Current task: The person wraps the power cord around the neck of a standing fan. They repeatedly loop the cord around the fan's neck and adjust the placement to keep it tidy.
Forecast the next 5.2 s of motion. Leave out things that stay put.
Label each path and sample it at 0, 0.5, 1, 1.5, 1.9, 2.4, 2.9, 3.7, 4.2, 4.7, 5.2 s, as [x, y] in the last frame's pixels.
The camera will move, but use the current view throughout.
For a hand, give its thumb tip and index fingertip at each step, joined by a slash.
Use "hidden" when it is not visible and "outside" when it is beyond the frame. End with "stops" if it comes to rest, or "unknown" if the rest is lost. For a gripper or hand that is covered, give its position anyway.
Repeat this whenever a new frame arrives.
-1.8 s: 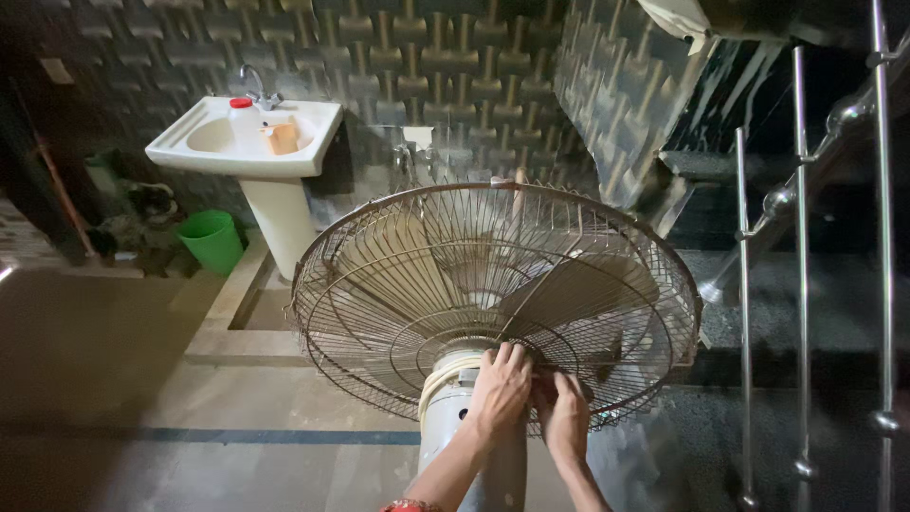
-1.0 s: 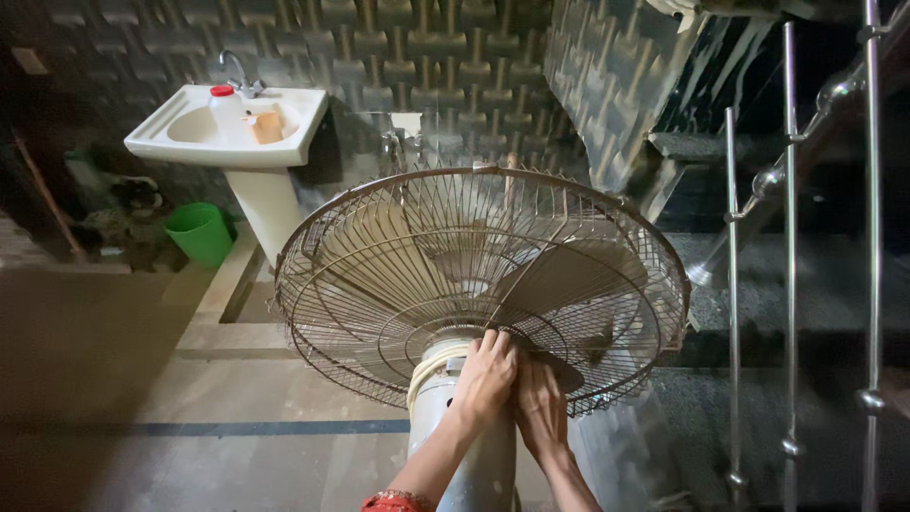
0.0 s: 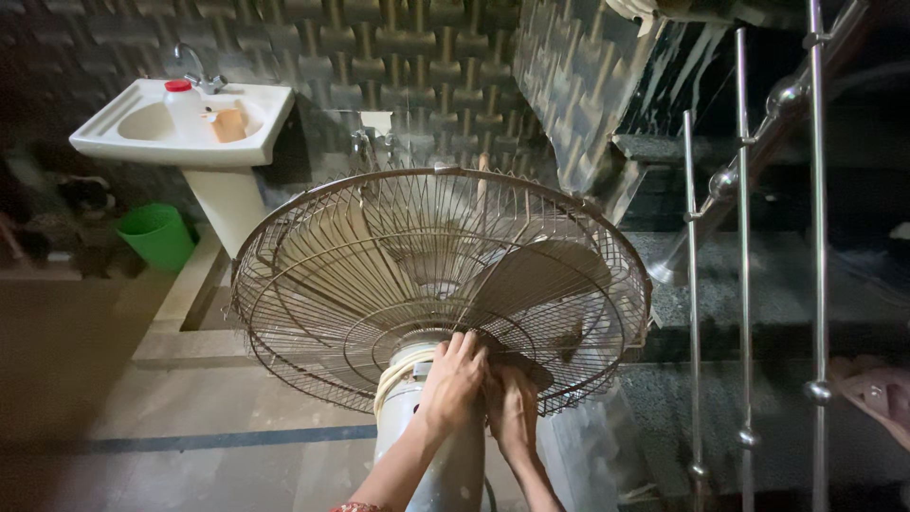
standing fan with wire cage: [441, 309] [441, 309] [441, 309] [441, 309] [441, 309] [453, 311] [442, 315] [389, 340] [312, 372] [221, 366] [244, 331]
cream power cord: [404, 364] [405, 365] [408, 359] [405, 361] [407, 362] [401, 367] [441, 350] [441, 350] [441, 350] [441, 350] hidden
left hand: [469, 389]/[480, 346] [475, 383]/[484, 339] [478, 376]/[486, 359] [477, 373]/[484, 350] [475, 378]/[486, 347] [465, 371]/[468, 341] [424, 399]/[417, 350] [402, 431]/[420, 369] [383, 389]/[402, 314] [294, 233]/[273, 144] [309, 189]/[306, 115]
right hand: [493, 377]/[495, 370] [492, 381]/[490, 377] [515, 388]/[510, 365] [507, 390]/[501, 357] [512, 387]/[498, 364] [495, 375]/[505, 349] [418, 420]/[475, 353] [472, 419]/[475, 347] [434, 315]/[464, 268] [353, 227]/[393, 166] [370, 196]/[411, 141]

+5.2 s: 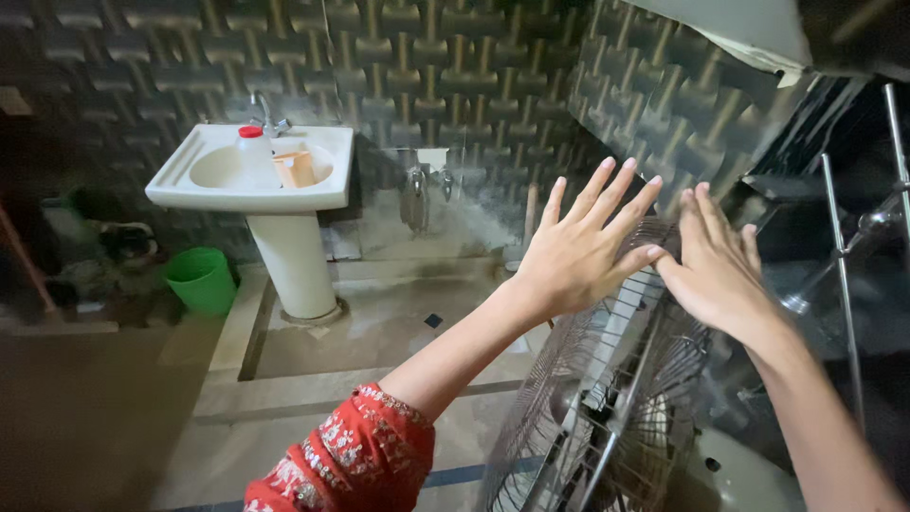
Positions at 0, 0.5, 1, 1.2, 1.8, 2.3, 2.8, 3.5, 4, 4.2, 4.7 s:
standing fan with wire cage: [611, 412] [601, 383] [568, 330] [563, 321] [560, 344] [552, 342] [539, 322] [561, 338] [588, 361] [592, 360] [599, 368]
left hand: [656, 254]/[652, 179] [668, 238]/[675, 168] [661, 267]/[689, 203] [668, 277]/[703, 222] [676, 289]/[711, 246] [668, 346]/[728, 264] [656, 360]/[713, 274] [721, 314]/[746, 287] [782, 343]/[786, 330] [782, 351]/[790, 336] [783, 344]/[785, 337]
right hand: [659, 252]/[695, 193] [668, 257]/[721, 205] [665, 287]/[763, 259] [635, 294]/[748, 264] [634, 327]/[741, 281] [740, 440]/[809, 358] [700, 383]/[815, 382] [723, 361]/[822, 376] [747, 347]/[802, 330] [747, 346]/[800, 332] [752, 340]/[801, 338]

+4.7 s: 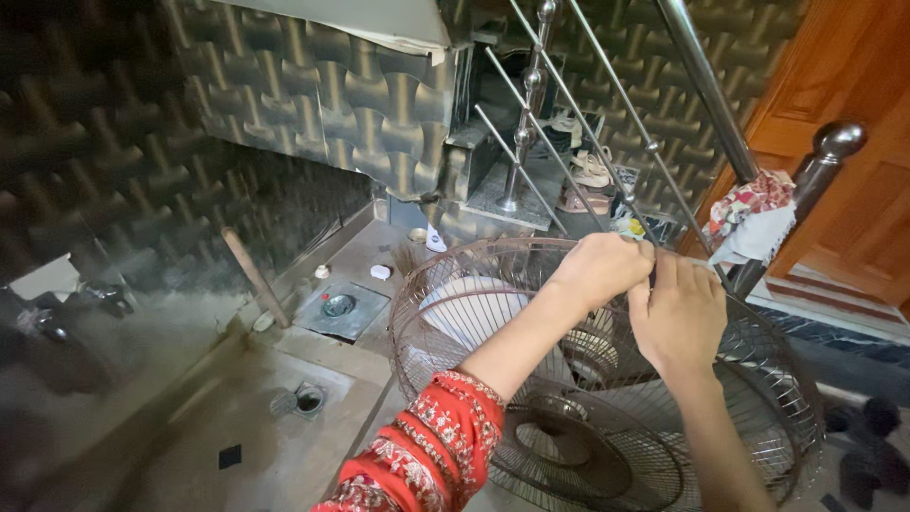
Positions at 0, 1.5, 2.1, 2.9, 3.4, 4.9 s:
left hand: [635, 264]/[630, 258] [608, 264]/[605, 228] [612, 258]/[602, 229] [668, 314]/[660, 259] [761, 344]/[747, 303] [760, 364]/[755, 302]
right hand: [636, 277]/[657, 257] [650, 261]/[638, 241] [652, 273]/[661, 252] [723, 320]/[756, 294] [762, 339]/[761, 316] [765, 355]/[768, 316]

